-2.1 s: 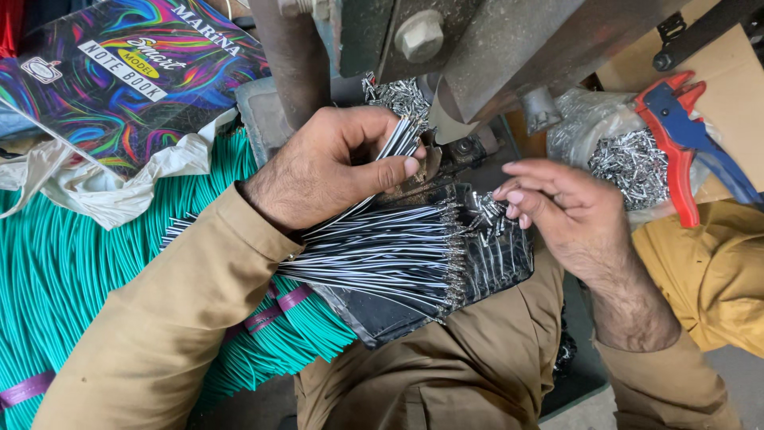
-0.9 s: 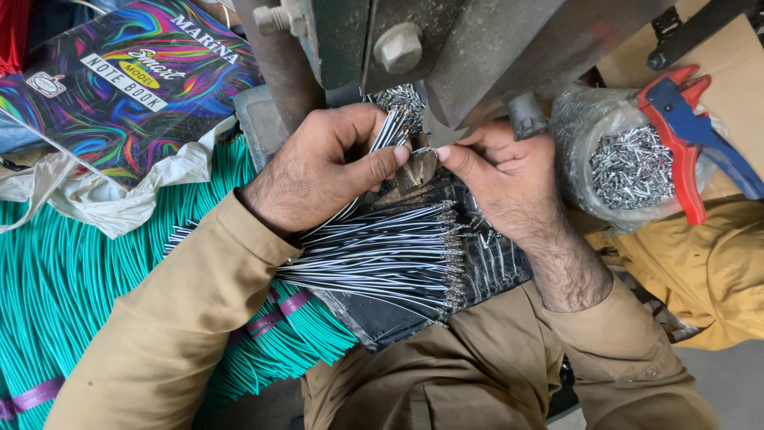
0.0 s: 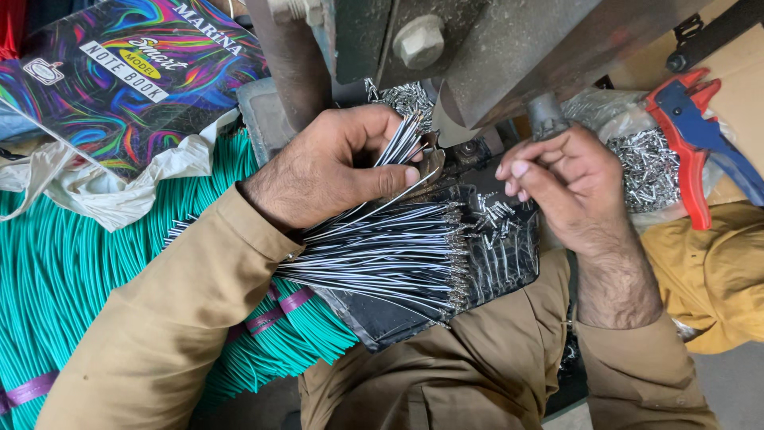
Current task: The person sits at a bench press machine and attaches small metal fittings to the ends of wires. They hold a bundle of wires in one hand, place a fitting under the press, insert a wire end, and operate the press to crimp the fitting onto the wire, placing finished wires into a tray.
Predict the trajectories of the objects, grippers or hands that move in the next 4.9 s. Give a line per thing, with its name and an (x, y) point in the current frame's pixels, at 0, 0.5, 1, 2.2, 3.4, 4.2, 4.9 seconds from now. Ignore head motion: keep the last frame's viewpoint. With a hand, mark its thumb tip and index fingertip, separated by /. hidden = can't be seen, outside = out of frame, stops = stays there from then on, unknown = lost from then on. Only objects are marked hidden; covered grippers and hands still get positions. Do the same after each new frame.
small metal fitting: hidden hidden hidden hidden hidden (441, 147) (437, 165)
left hand: (414, 181)/(418, 160) (409, 171)/(400, 164) (411, 158)/(403, 159) (412, 160)/(408, 157) (411, 155)/(400, 163) (408, 158)/(400, 163) (412, 169)/(402, 168)
right hand: (518, 164)/(520, 155) (463, 145)/(469, 146) (452, 151)/(453, 144) (499, 163)/(494, 159) (488, 201)/(487, 183) (460, 148)/(463, 145) (460, 174)/(456, 160)

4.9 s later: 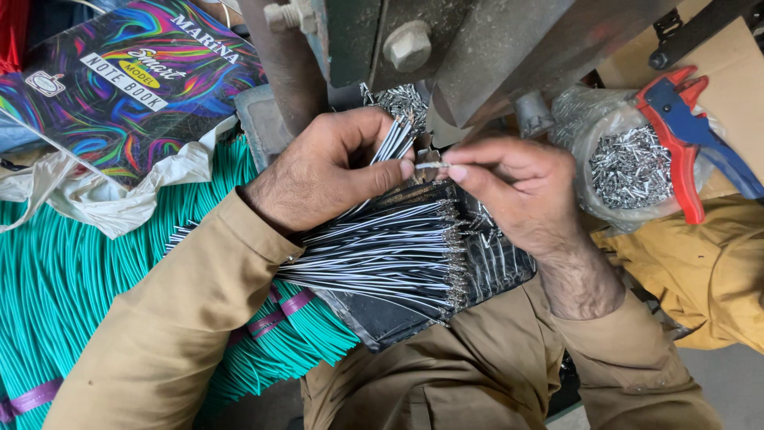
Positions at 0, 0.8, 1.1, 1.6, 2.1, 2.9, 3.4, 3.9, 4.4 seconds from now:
small metal fitting: hidden hidden (471, 193) (446, 146) (440, 152) hidden hidden hidden hidden
left hand: (410, 169)/(400, 168) (411, 177)/(409, 161) (411, 166)/(403, 166) (407, 160)/(400, 160) (408, 158)/(391, 165) (410, 161)/(400, 163) (406, 155)/(395, 160) stops
right hand: (457, 172)/(453, 160) (477, 214)/(474, 200) (481, 199)/(484, 186) (470, 149)/(476, 146) (449, 148)/(450, 133) (481, 181)/(483, 171) (459, 150)/(462, 145) (448, 148)/(445, 140) (495, 218)/(484, 198)

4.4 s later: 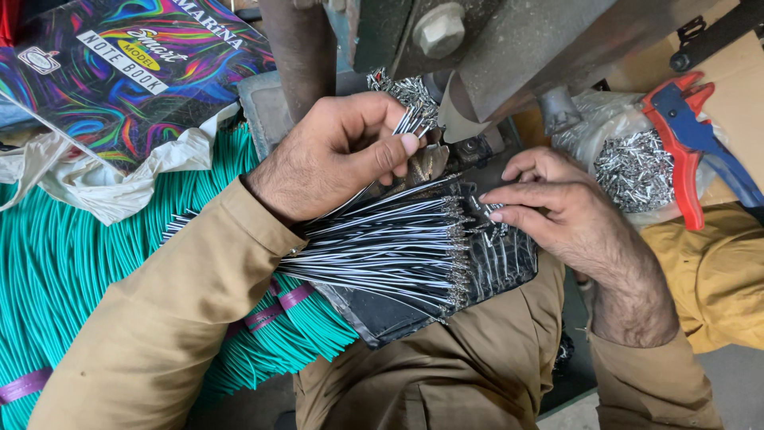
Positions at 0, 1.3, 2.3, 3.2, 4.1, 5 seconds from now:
small metal fitting: hidden hidden (483, 173) (442, 140) hidden hidden
right hand: (498, 219)/(487, 199) (453, 144)/(454, 139) (502, 173)/(500, 161) (461, 141)/(467, 140) (450, 144)/(452, 133) (482, 203)/(486, 188)

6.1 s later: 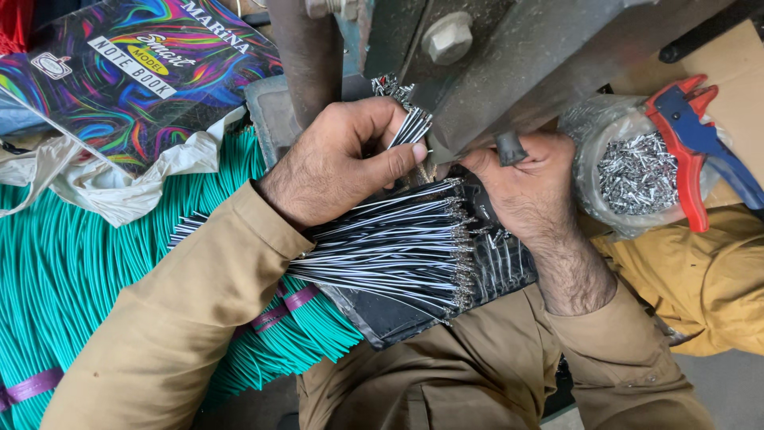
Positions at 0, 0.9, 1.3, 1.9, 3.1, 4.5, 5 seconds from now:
small metal fitting: hidden hidden (462, 145) (449, 153) hidden hidden hidden
small metal fitting: hidden hidden hidden hidden (496, 197) (453, 142) (444, 146)
left hand: (423, 156)/(400, 162) (425, 159)/(417, 153) (421, 155)/(410, 156) (421, 156)/(405, 160) (423, 162)/(418, 148) (420, 149)/(405, 153) (420, 151)/(404, 155)
right hand: (463, 150)/(466, 149) (490, 197)/(488, 192) (485, 153)/(486, 148) (464, 150)/(465, 147) (515, 204)/(523, 199) (471, 145)/(472, 139) (461, 144)/(460, 141)

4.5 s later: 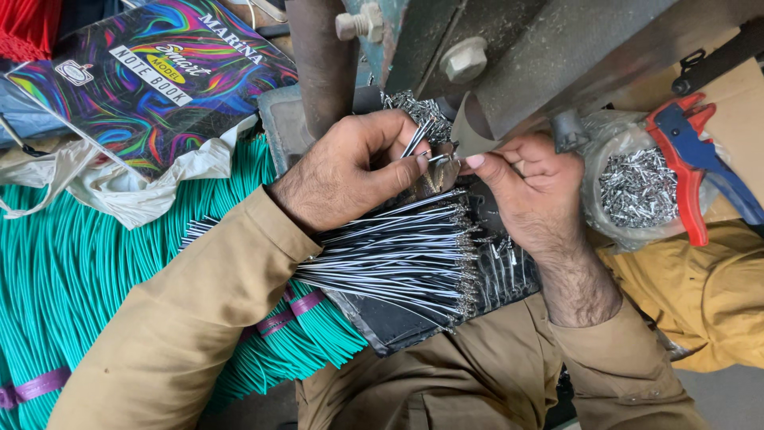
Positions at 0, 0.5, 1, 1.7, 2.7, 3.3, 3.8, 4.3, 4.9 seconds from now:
small metal fitting: hidden hidden hidden (479, 172) (446, 153) (460, 175) hidden hidden hidden
left hand: (426, 164)/(411, 167) (426, 166)/(410, 170) (425, 180)/(422, 171) (428, 172)/(420, 162) (423, 159)/(405, 161) (424, 178)/(419, 169) (425, 165)/(421, 159) (426, 165)/(418, 163) (424, 154)/(412, 160)
right hand: (475, 161)/(476, 155) (465, 159)/(464, 157) (502, 214)/(501, 198) (506, 179)/(493, 169) (460, 156)/(459, 151) (477, 178)/(473, 170) (483, 213)/(483, 200) (490, 167)/(490, 160) (462, 154)/(460, 147)

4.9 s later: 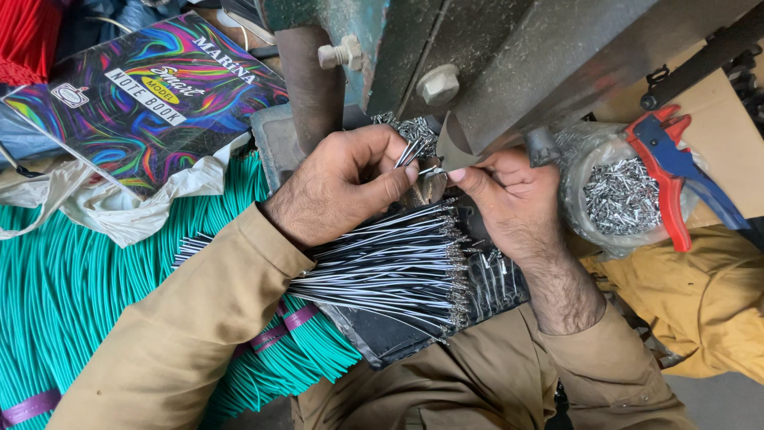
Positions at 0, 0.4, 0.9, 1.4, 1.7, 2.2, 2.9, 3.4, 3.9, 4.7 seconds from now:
bundle of black-and-white wires: (407, 154) (410, 157) (410, 168) (410, 161) (408, 159) (405, 159) (407, 161) (407, 172) (409, 167) (416, 167)
small metal fitting: hidden hidden hidden hidden hidden (452, 173) (444, 180) (455, 192) hidden hidden
left hand: (414, 176)/(402, 182) (413, 179)/(398, 182) (420, 194)/(413, 186) (417, 183)/(413, 179) (421, 178)/(413, 180) (414, 179)/(400, 185) (416, 182)/(399, 185) (421, 199)/(418, 185) (420, 189)/(419, 176) (412, 185)/(412, 180)
right hand: (455, 173)/(454, 165) (453, 173)/(454, 161) (485, 228)/(481, 213) (487, 225)/(491, 218) (496, 201)/(496, 194) (467, 173)/(472, 173) (456, 173)/(457, 154) (492, 235)/(491, 223) (492, 253)/(497, 240) (491, 268)/(497, 254)

